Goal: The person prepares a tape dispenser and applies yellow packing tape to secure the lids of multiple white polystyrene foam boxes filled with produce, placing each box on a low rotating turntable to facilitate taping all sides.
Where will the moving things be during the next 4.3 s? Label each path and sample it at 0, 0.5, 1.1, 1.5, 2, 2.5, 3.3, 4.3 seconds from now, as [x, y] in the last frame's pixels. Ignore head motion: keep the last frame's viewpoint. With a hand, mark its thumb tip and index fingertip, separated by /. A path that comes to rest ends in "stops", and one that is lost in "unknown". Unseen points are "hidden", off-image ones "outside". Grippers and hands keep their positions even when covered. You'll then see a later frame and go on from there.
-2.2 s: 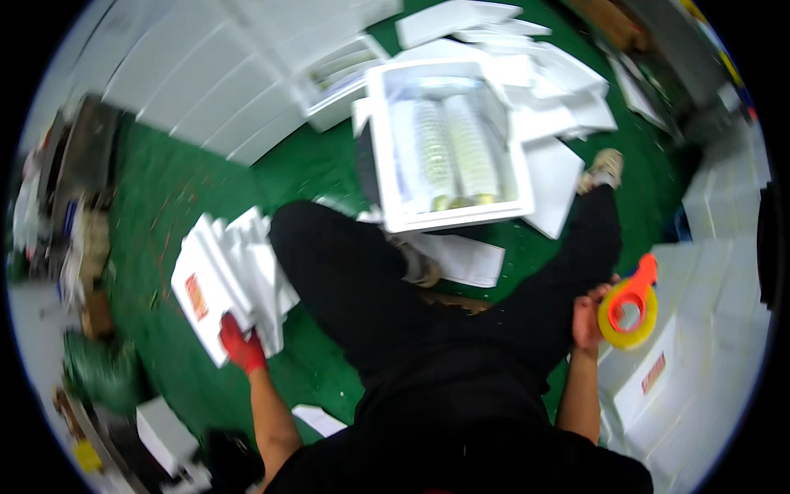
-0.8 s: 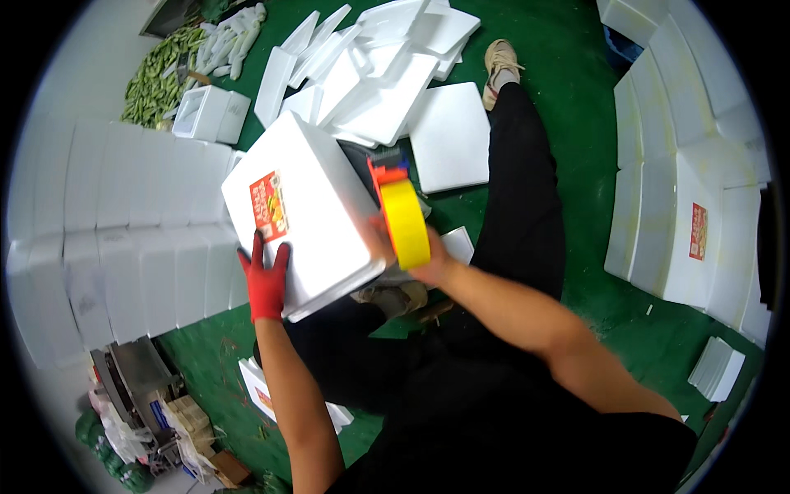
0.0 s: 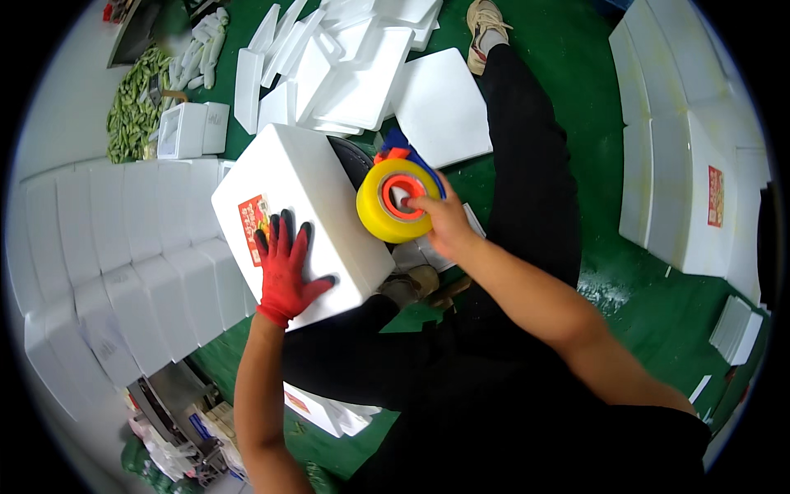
tape dispenser with yellow tape: [399, 195] [337, 151] [465, 310] [419, 304] [430, 333] [467, 333] [438, 203] [338, 94]
white foam box of produce: [315, 222] [317, 232] [320, 222] [303, 250] [321, 224] [319, 227] [317, 233] [294, 175]
white foam lid with red label: [265, 231] [266, 234] [274, 216] [273, 249] [271, 243] [281, 240] [293, 237] [319, 249]
round black turntable: [352, 167] [352, 167] [371, 225] [341, 188] [359, 222] [344, 214] [313, 197] [313, 197]
left hand: [332, 281]/[307, 226] [332, 328]/[320, 281] [356, 145]/[324, 100] [244, 226]/[226, 201] [322, 207]/[284, 186] unknown
right hand: [409, 200]/[411, 171] [349, 141]/[331, 108] [490, 317]/[468, 274] [444, 314]/[428, 271] [453, 338]/[432, 299] [487, 334]/[469, 292] [442, 199]/[409, 183] [356, 109]/[342, 105]

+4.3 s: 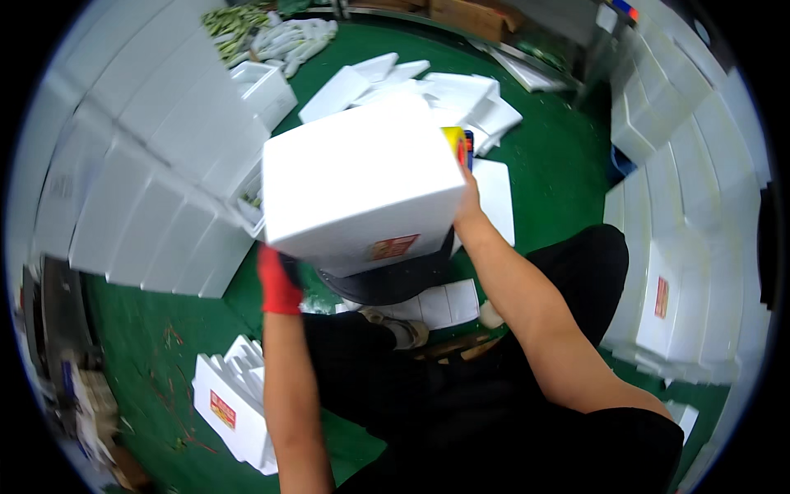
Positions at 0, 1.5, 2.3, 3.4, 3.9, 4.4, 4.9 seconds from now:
tape dispenser with yellow tape: [457, 146] [427, 354] hidden [484, 319] [472, 331] [410, 296] [502, 277]
white foam box of produce: [364, 185] [355, 198] [391, 207] [382, 221] [408, 222] [382, 203] [370, 209]
round black turntable: [385, 274] [403, 235] hidden [405, 217] [427, 212] [403, 262] [412, 257]
left hand: [268, 224]/[275, 209] [300, 161]/[289, 127] [276, 205]/[307, 186] [362, 152]/[334, 153] [409, 249]/[416, 190] [429, 180]/[396, 141] [289, 154]/[264, 154]
right hand: [464, 162]/[451, 154] [440, 351]/[420, 313] [415, 146]/[398, 143] [497, 324]/[487, 289] [486, 340]/[483, 301] [422, 301]/[408, 270] [505, 279]/[474, 272]

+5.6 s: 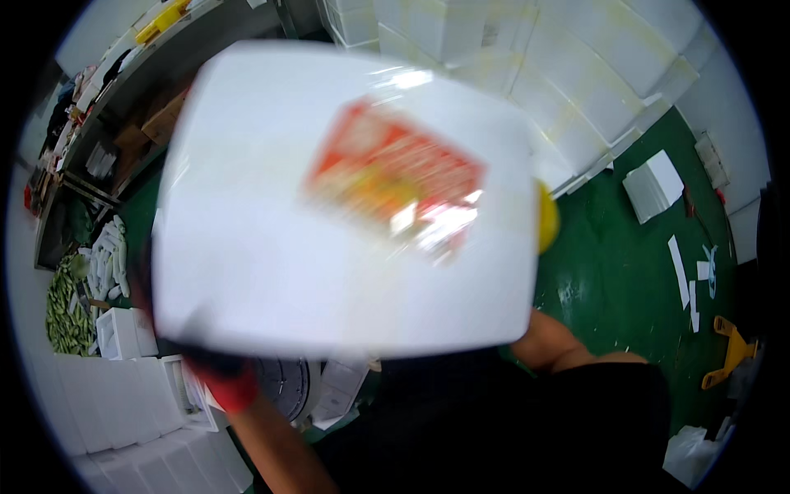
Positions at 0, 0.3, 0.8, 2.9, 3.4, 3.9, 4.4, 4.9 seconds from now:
tape dispenser with yellow tape: [546, 216] [594, 216] [569, 188] [243, 299] [270, 271] [297, 278] [289, 318] [285, 350]
white foam box of produce: [352, 210] [511, 147] stops
white foam lid with red label: [364, 198] [543, 109] stops
white foam box of produce: hidden hidden hidden [237, 391] [239, 378] [237, 377] [268, 364] [239, 374]
white foam lid with red label: outside outside outside outside outside outside [209, 379] [202, 388]
left hand: [185, 334]/[173, 292] [333, 313]/[308, 273] [247, 400]/[227, 387] [221, 456]/[206, 443] outside outside [267, 409]/[239, 393] [243, 402]/[207, 383]
right hand: [480, 229]/[449, 224] [589, 214]/[577, 199] [557, 183]/[539, 168] [230, 319]/[220, 325] [265, 283]/[257, 290] [293, 288]/[277, 295] [286, 327]/[273, 330] [285, 362]/[272, 365]

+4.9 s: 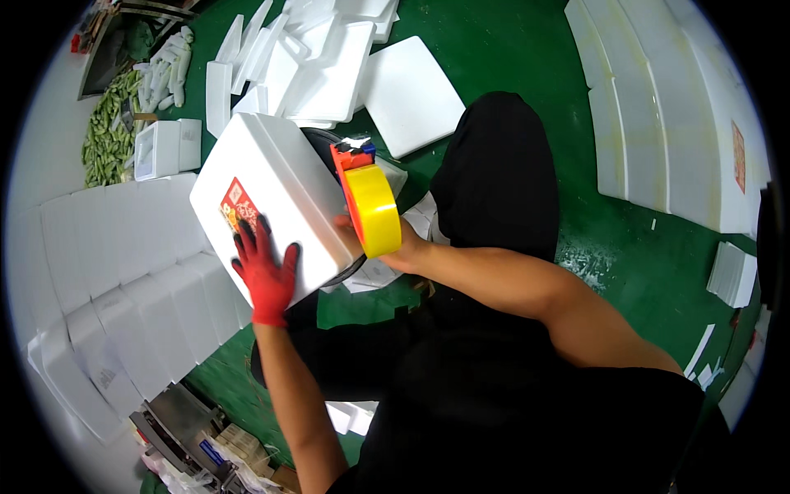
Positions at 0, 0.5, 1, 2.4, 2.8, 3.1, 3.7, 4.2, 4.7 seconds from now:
tape dispenser with yellow tape: [369, 204] [362, 217] [359, 158] [410, 303] [412, 273] [415, 307] [360, 321] [302, 136] [300, 104]
white foam box of produce: [294, 204] [296, 214] [293, 216] [293, 230] [297, 225] [303, 209] [301, 215] [305, 211] [271, 199]
white foam lid with red label: [244, 212] [239, 210] [244, 218] [251, 252] [256, 237] [254, 226] [257, 239] [283, 226] hidden
round black turntable: [327, 167] [327, 167] [327, 167] [336, 180] [323, 162] [346, 208] [359, 186] [338, 208] [316, 232]
left hand: [293, 246]/[256, 216] [261, 186]/[238, 164] [302, 283]/[276, 235] [187, 124]/[187, 127] [337, 255]/[321, 207] [311, 160]/[278, 135] [319, 215]/[300, 178] [245, 260]/[245, 247] [245, 297]/[245, 279]
right hand: [365, 218]/[345, 215] [365, 224]/[347, 219] [365, 166]/[372, 135] [436, 310]/[418, 267] [437, 281]/[427, 237] [433, 313]/[414, 272] [364, 314]/[337, 295] [310, 123]/[298, 133] [309, 116]/[292, 117]

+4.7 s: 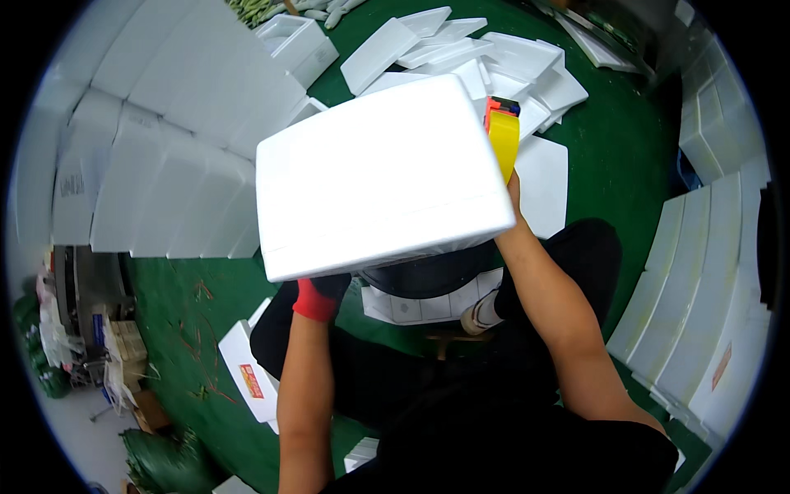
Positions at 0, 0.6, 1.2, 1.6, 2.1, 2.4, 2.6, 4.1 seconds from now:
tape dispenser with yellow tape: [502, 140] [506, 228] [495, 354] [431, 368] [534, 308] [497, 111] [521, 108] [492, 350]
white foam box of produce: [385, 179] [385, 210] [414, 181] [365, 183] [368, 175] [420, 149] [447, 193] [402, 223]
round black turntable: [426, 266] [426, 266] [451, 237] [443, 254] [421, 263] [421, 263] hidden [526, 207]
left hand: [301, 244]/[309, 226] [391, 291]/[442, 189] [284, 107]/[258, 111] [316, 154]/[334, 115] [250, 181]/[273, 146] [323, 171]/[359, 155] [329, 183]/[369, 168] [393, 239]/[398, 193]
right hand: [502, 154]/[485, 141] [518, 232]/[514, 190] [506, 365]/[515, 322] [451, 369]/[438, 325] [555, 290]/[520, 249] [484, 151]/[463, 145] [491, 135]/[468, 123] [501, 364]/[513, 323]

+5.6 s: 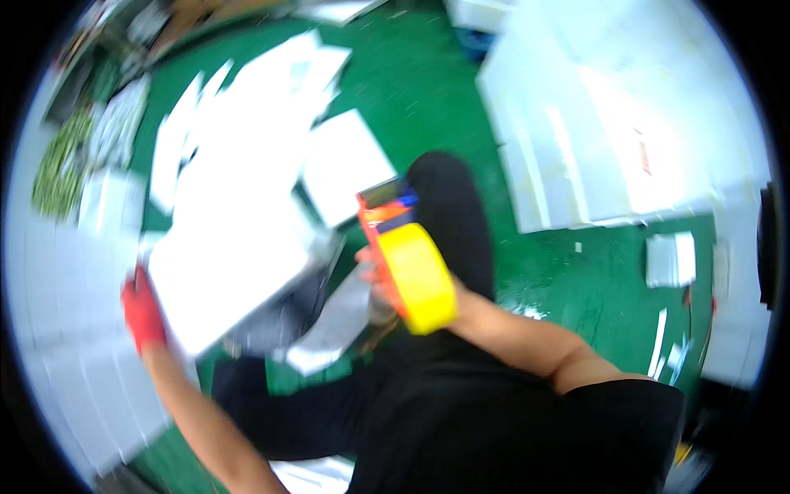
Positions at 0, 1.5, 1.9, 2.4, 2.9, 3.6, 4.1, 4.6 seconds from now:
tape dispenser with yellow tape: [410, 266] [688, 203] [451, 251] [357, 280] [280, 267] [284, 187] [391, 215] [392, 233]
white foam box of produce: [228, 278] [628, 108] hidden hidden hidden hidden hidden hidden
left hand: [137, 276]/[135, 282] [277, 308]/[268, 288] [130, 347]/[107, 337] unknown
right hand: [401, 268]/[368, 251] [690, 218]/[686, 200] [462, 237]/[433, 231] [351, 276]/[340, 287] [266, 255]/[246, 286] [268, 203]/[252, 210] [378, 217]/[347, 212] [385, 234]/[353, 235]

